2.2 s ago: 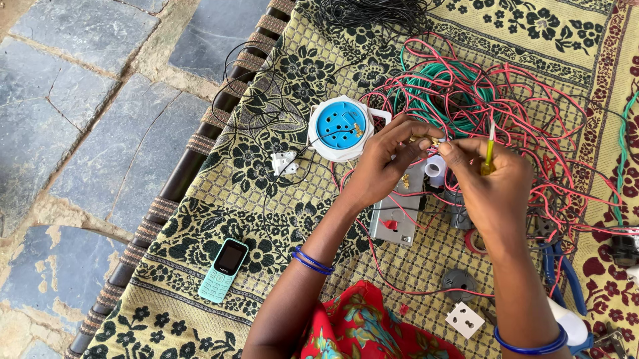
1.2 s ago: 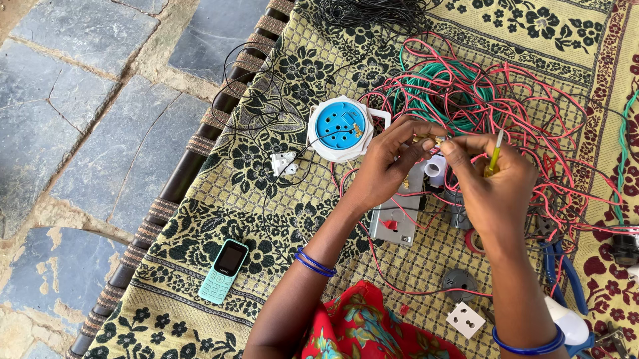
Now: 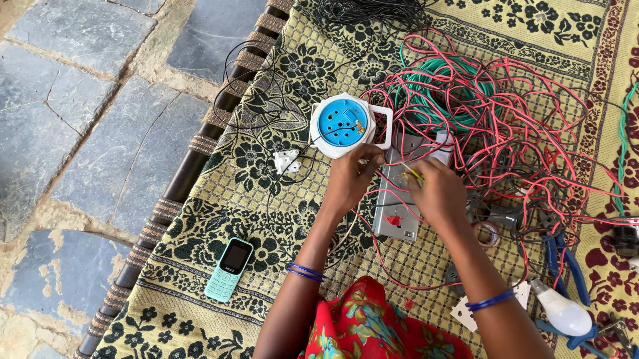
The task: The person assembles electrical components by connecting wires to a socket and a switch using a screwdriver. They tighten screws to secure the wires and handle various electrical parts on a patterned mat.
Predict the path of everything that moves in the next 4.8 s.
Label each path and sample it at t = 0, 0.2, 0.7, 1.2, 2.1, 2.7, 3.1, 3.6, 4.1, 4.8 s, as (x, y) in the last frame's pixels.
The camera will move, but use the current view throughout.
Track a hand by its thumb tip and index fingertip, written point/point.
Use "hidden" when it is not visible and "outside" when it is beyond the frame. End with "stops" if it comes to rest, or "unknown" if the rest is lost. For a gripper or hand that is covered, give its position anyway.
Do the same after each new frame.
yellow screwdriver: (412, 173) (411, 172) (425, 175) (477, 190) (570, 214) outside (596, 194) outside outside (562, 197)
long red wire: (489, 130) (489, 130) (489, 130) (489, 130) (489, 130) (489, 130) (489, 130) (622, 229) (598, 169) (502, 144)
left hand: (381, 158)/(380, 151) (377, 154)/(376, 149) (351, 147)/(353, 138) (323, 145)/(322, 136) (537, 189)/(569, 125) (501, 183)/(540, 160) (500, 179)/(540, 160) (604, 250)/(622, 217) outside (542, 109)/(549, 112)
right hand: (408, 177)/(413, 170) (407, 175)/(411, 169) (415, 177)/(418, 163) (458, 182)/(461, 175) (552, 206)/(550, 198) outside (577, 204)/(575, 201) outside outside (535, 191)/(536, 175)

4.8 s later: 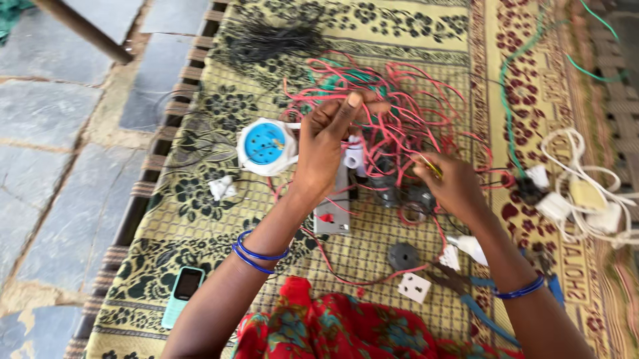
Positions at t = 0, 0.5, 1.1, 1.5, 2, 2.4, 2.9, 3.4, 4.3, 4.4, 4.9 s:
yellow screwdriver: (431, 167) (473, 142) (381, 190) (371, 250) (387, 238) (397, 232) stops
long red wire: (389, 135) (335, 116) (317, 137) (319, 185) (328, 190) (374, 158) (436, 146) (446, 144) (487, 109) (501, 106) (511, 127)
blue-handled wire cutter: (545, 271) (545, 271) (545, 271) (545, 271) (545, 271) (545, 271) (545, 271) (561, 334) (545, 322) (546, 324) outside
left hand: (355, 99)/(369, 100) (155, 28)/(170, 30) (216, 51)/(236, 35) (263, 104)/(283, 102) (321, 124)/(334, 145) (374, 147)/(367, 167) (433, 142)/(440, 139) (452, 134)/(455, 130) (526, 89)/(528, 92) (521, 97)/(521, 96) (560, 116)/(543, 124)
right hand: (415, 167)/(417, 154) (439, 143)/(433, 138) (350, 191)/(341, 188) (353, 245)/(341, 251) (342, 252)/(356, 233) (467, 225)/(471, 226) (488, 296)/(502, 258) (507, 293)/(509, 267) (521, 322)/(530, 299) (522, 320)/(530, 296) (618, 187)/outside

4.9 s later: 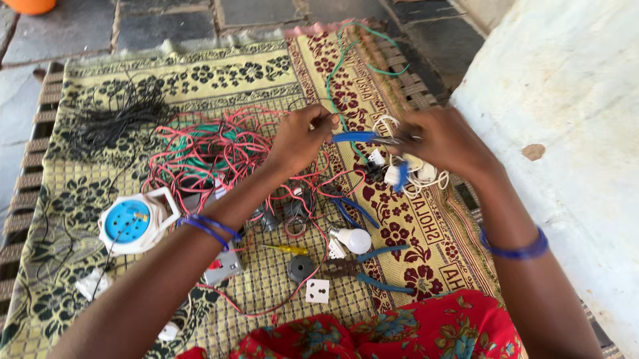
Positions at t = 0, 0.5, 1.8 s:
long red wire: (319, 135) (263, 126) (344, 137)
blue-handled wire cutter: (384, 145) (277, 110) (371, 152)
left hand: (336, 118)/(333, 126) (267, 107)/(268, 123) (347, 138)/(353, 125)
right hand: (397, 153)/(406, 140) (293, 107)/(304, 69) (348, 174)/(370, 137)

